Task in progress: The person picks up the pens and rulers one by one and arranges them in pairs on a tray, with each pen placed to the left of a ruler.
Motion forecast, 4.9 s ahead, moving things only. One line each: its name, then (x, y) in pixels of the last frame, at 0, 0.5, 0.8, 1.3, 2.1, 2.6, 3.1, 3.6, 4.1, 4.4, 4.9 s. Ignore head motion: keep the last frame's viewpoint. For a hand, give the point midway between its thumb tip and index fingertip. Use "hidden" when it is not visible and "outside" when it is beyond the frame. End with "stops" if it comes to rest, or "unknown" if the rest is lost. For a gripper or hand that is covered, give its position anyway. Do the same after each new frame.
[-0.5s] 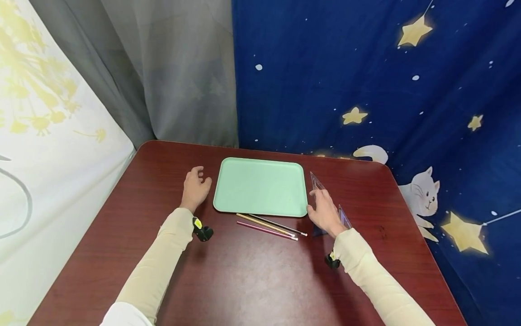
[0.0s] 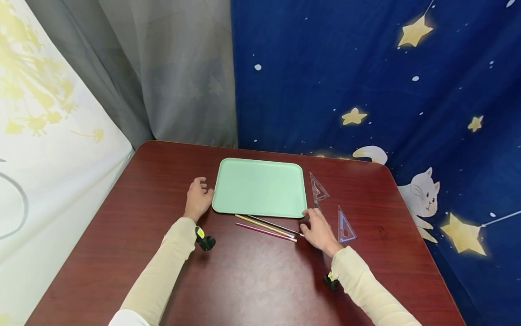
black pencil: (275, 225) (275, 225) (275, 225) (275, 226) (274, 226) (273, 230) (279, 229) (279, 219) (278, 215) (276, 209) (268, 205)
left hand: (203, 184) (207, 191) (209, 195) stops
right hand: (298, 220) (294, 232) (295, 235) (294, 238) (295, 240) (294, 240) (297, 240) (294, 241) (287, 241) (283, 236) (270, 234)

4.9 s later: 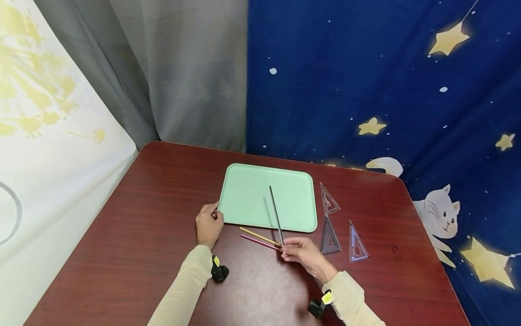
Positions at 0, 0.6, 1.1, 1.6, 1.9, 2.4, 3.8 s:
black pencil: (277, 216) (259, 209) (250, 203) (244, 197) (241, 193) (233, 193) (232, 193)
right hand: (277, 249) (254, 237) (243, 223) (235, 214) (233, 210) (224, 210) (222, 212)

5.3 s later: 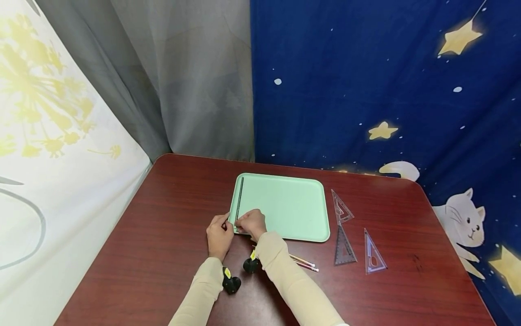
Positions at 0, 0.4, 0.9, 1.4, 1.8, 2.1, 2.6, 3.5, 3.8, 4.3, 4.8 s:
right hand: (230, 224) (230, 223) (236, 220) (245, 220) (249, 217) (255, 216) (265, 217) (289, 218) (300, 221) (315, 223) (329, 227)

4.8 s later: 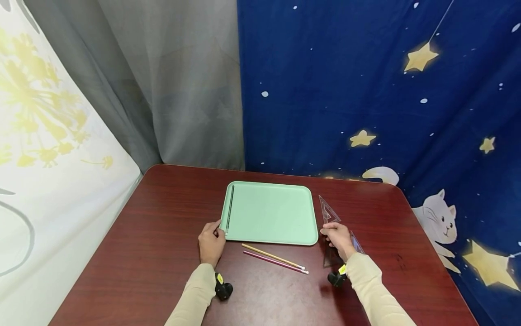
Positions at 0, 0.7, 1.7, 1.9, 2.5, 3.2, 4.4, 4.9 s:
translucent green triangle ruler: (328, 257) (328, 257) (327, 251) (326, 254) (324, 253) (318, 245) (295, 230) (279, 224)
right hand: (318, 230) (323, 239) (324, 243) (322, 244) (324, 242) (323, 234) (297, 224) (283, 219)

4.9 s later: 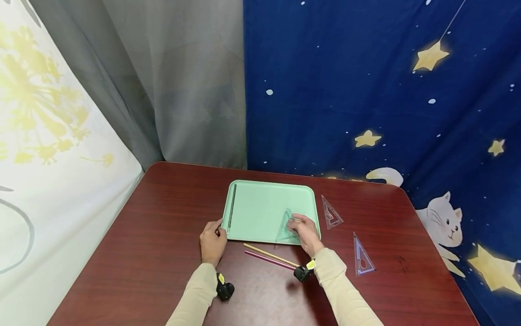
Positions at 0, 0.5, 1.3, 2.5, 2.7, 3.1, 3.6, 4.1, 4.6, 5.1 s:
translucent green triangle ruler: (287, 230) (279, 228) (271, 226) (256, 221) (254, 222) (251, 221) (248, 220) stops
right hand: (286, 220) (277, 218) (269, 217) (254, 213) (251, 213) (248, 213) (244, 215) (242, 216) (245, 215) (248, 215)

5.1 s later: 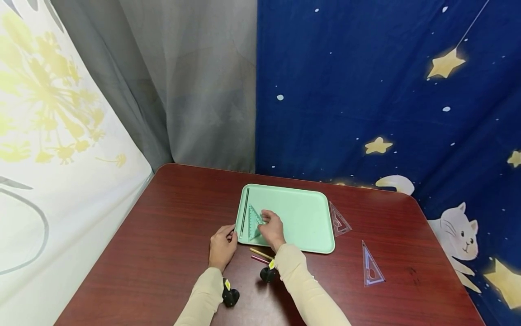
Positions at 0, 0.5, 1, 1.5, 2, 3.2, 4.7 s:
yellow pencil: (263, 254) (263, 254) (263, 254) (263, 254) (263, 254) (263, 254) (296, 267)
right hand: (255, 219) (262, 221) (264, 226) (270, 234) (280, 247) (292, 269) (290, 269)

